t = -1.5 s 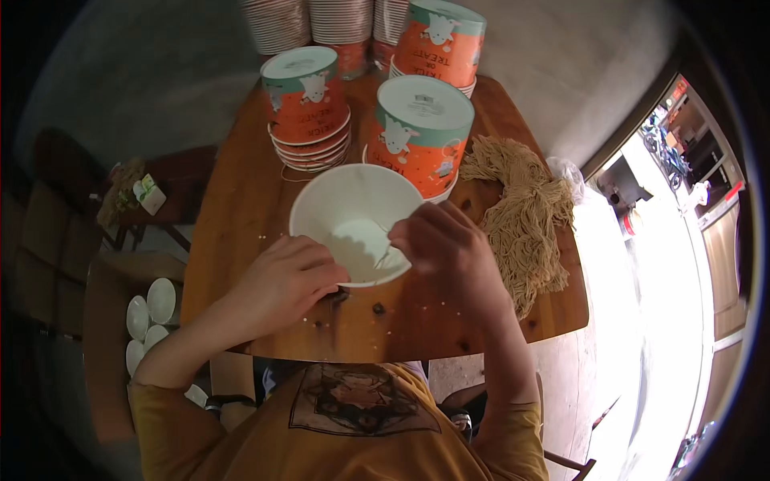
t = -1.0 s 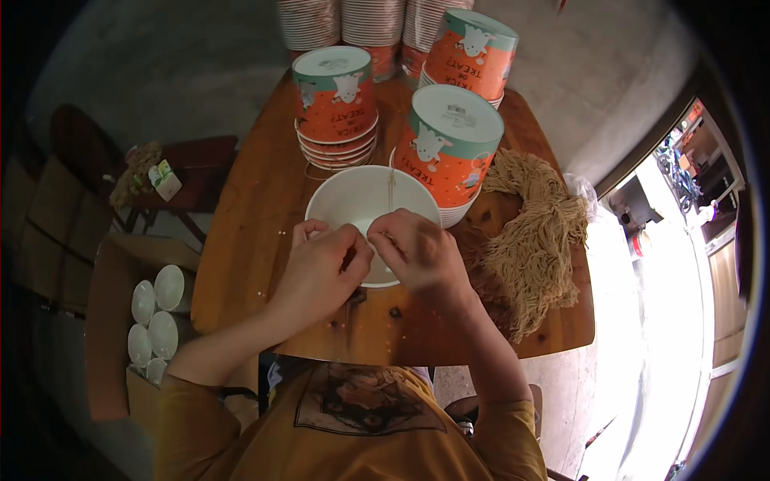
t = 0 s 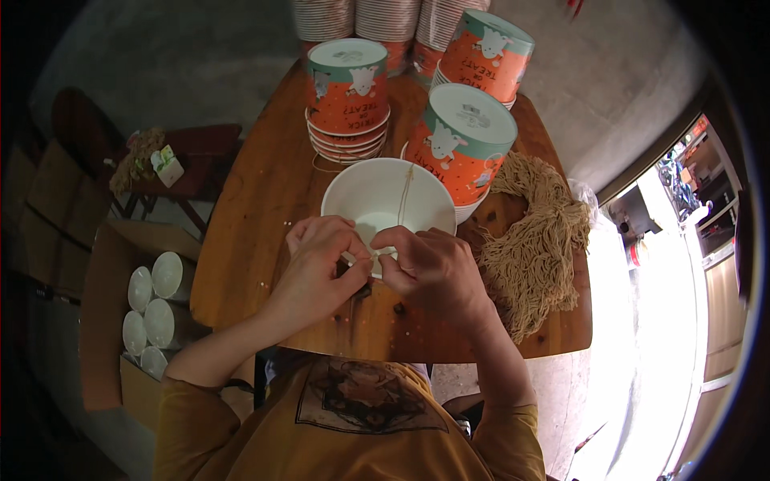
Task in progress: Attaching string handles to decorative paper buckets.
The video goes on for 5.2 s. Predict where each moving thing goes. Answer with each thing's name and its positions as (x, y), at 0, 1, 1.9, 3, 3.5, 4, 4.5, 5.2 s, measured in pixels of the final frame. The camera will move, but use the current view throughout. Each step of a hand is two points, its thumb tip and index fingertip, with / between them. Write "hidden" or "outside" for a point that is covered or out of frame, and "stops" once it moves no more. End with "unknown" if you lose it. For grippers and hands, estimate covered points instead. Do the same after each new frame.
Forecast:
orange Halloween paper bucket: (387, 216) (384, 220) (390, 224) (283, 297) (354, 44) (349, 77) stops
orange Halloween paper bucket: (461, 142) (461, 142) (461, 142) (461, 142) (461, 142) (461, 142) (463, 146) (520, 101)
piece of tan twine: (401, 210) (397, 237) (405, 234) hidden hidden hidden hidden hidden
left hand: (364, 268)/(356, 260) (369, 265)/(360, 262) (367, 283)/(366, 274) (270, 210)/(275, 221) (208, 175)/(223, 158) (295, 199)/(305, 192) (415, 206)/(405, 165) (426, 182)/(406, 127)
right hand: (391, 255)/(393, 246) (404, 228)/(398, 218) (413, 209)/(408, 198) (359, 289)/(356, 292) (382, 82)/(379, 96) (401, 161)/(405, 137) (476, 127)/(480, 112) (593, 165)/(612, 171)

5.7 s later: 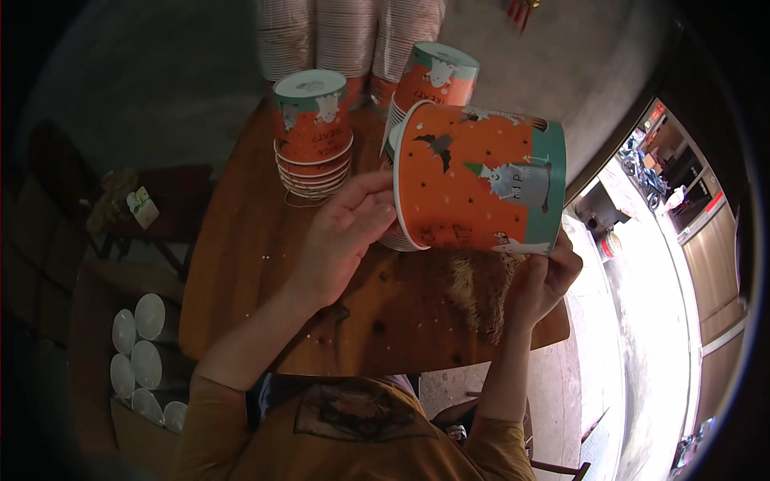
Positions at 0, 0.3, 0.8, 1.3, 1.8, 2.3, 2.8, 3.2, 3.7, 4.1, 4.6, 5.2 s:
orange Halloween paper bucket: (476, 178) (472, 200) (383, 240) (331, 242) (338, 240) (337, 240) (338, 241) (338, 241) (322, 236) (324, 232) (321, 231) (315, 231)
piece of tan twine: hidden hidden hidden hidden (442, 242) (436, 260) (423, 295) (429, 300) (426, 284) (426, 276) (423, 273) (419, 274)
left hand: (382, 202)/(399, 173) (382, 229)/(396, 193) (322, 239)/(333, 219) (331, 289)/(335, 279) (343, 295)/(344, 286) (345, 299)/(346, 287) (345, 338)/(363, 318) (335, 315)/(335, 301) (333, 279)/(339, 260) (343, 281)/(357, 256) (337, 277)/(344, 262) (330, 278)/(340, 253)
right hand: (534, 248)/(545, 250) (519, 269)/(534, 271) (416, 311)/(413, 292) (467, 258)/(467, 248) (453, 237)/(455, 236) (442, 246)/(445, 245) (363, 331)/(359, 319) (367, 321)/(366, 322) (359, 280)/(368, 275) (350, 275)/(357, 273) (350, 273)/(354, 269) (349, 264)/(361, 260)

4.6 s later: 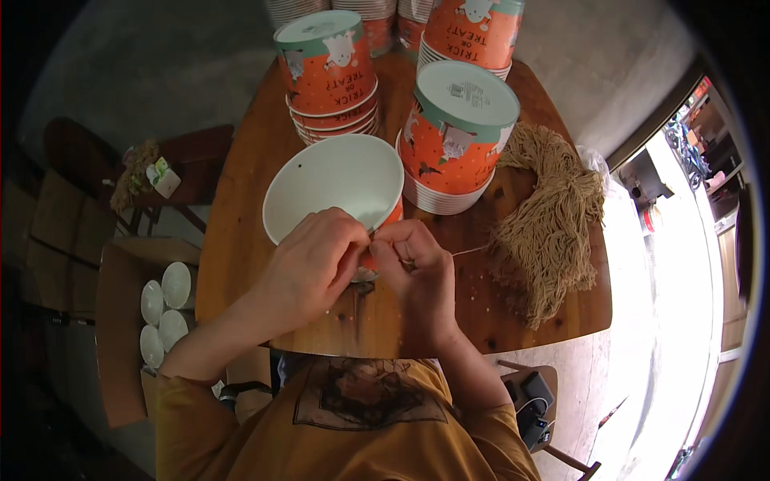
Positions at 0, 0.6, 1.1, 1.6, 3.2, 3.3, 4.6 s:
piece of tan twine: (461, 253) (456, 253) (457, 254) (468, 264) (404, 220) (404, 220) (473, 239)
left hand: (356, 254)/(362, 238) (347, 255)/(359, 225) (352, 249)/(360, 226) (379, 241)/(374, 244) (387, 222)/(381, 225) (383, 218)/(378, 221) (388, 215)/(390, 219)
right hand: (372, 247)/(377, 243) (371, 236)/(384, 233) (372, 236)/(386, 235) (389, 253)/(399, 246) (399, 223)/(398, 225) (398, 225)/(400, 225) (388, 231)/(394, 226)

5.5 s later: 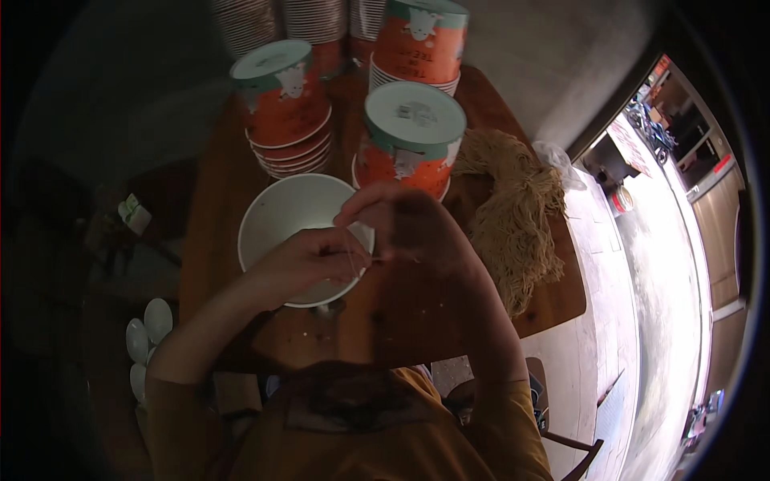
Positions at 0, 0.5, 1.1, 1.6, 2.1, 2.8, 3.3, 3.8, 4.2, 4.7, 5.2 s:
orange Halloween paper bucket: (306, 239) (300, 235) (304, 237) (310, 226) stops
piece of tan twine: (375, 257) (377, 233) (369, 237) (370, 251) (372, 252) (354, 250) (355, 252) (363, 244) (364, 239) (370, 245) (378, 246)
left hand: (357, 265)/(365, 261) (357, 253)/(359, 260) (352, 256)/(357, 247) (353, 257)/(362, 238) (349, 256)/(350, 244) (342, 253)/(345, 243) (340, 250)/(338, 241) (351, 249)/(351, 216) (362, 247)/(362, 213) (357, 254)/(357, 243) (360, 249)/(359, 245)
right hand: (371, 221)/(350, 218) (371, 264)/(377, 252) (379, 256)/(381, 238) (363, 258)/(371, 242) (365, 257)/(373, 251) (360, 261)/(367, 261) (359, 261)/(364, 257) (366, 249)/(375, 242) (377, 256)/(376, 242) (381, 248)/(386, 240) (388, 251)/(393, 243)

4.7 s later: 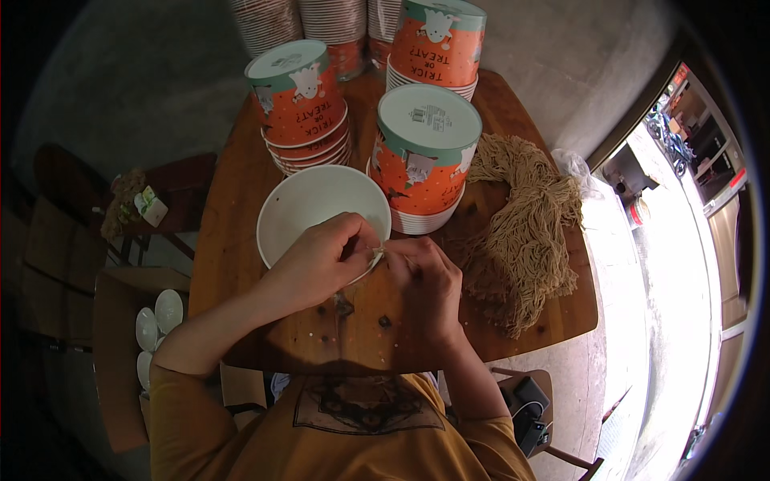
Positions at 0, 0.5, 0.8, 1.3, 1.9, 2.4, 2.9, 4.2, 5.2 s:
piece of tan twine: (380, 249) (388, 250) (391, 256) (392, 260) (388, 268) (391, 269) (399, 272) (400, 269) (390, 263)
left hand: (366, 258)/(367, 247) (369, 253)/(369, 249) (373, 254)/(366, 251) (366, 247)/(360, 248) (360, 252)/(354, 250) (382, 274)/(381, 265) (384, 276)/(373, 273) (378, 278)/(374, 269) (361, 258)/(352, 256)
right hand: (391, 253)/(395, 246) (398, 256)/(403, 248) (387, 261)/(395, 247) (407, 268)/(409, 260) (409, 281)/(407, 267) (405, 279)/(407, 269) (405, 287)/(416, 274) (415, 279)/(419, 269) (409, 285)/(414, 285)

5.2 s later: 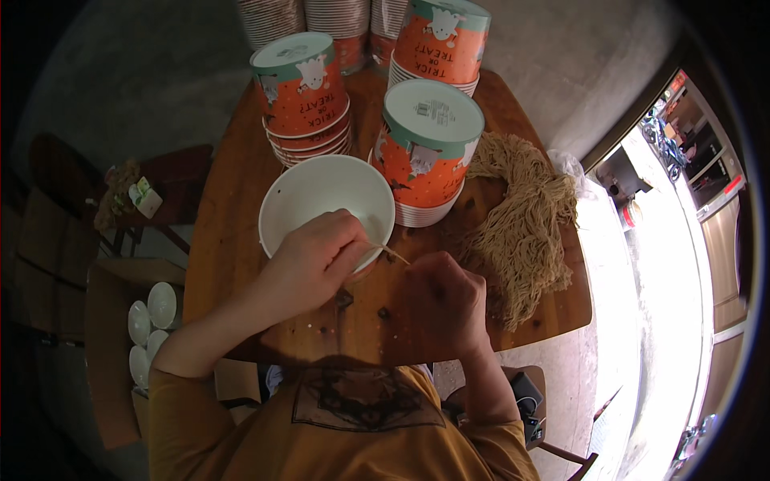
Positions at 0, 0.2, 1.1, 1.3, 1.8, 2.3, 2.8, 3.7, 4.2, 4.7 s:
orange Halloween paper bucket: (326, 218) (331, 219) (335, 240) (333, 239) (329, 237) (328, 233) (312, 231) stops
piece of tan twine: (392, 253) (399, 256) (330, 264) (323, 240) (334, 250) (327, 237) (350, 197) (367, 201) stops
left hand: (364, 247)/(355, 245) (369, 252)/(361, 248) (326, 286)/(304, 280) (327, 264)/(313, 263) (318, 310)/(315, 293) (297, 305)/(306, 294) (261, 215)/(265, 199) (342, 283)/(325, 281) (371, 271)/(353, 266) (350, 280)/(348, 263)
right hand: (411, 275)/(416, 275) (419, 267)/(425, 261) (335, 236)/(340, 231) (334, 234)/(340, 229) (347, 219)/(357, 217) (347, 203)/(355, 201) (449, 186)/(435, 183) (422, 219)/(418, 214) (386, 278)/(381, 258) (368, 281)/(380, 277)

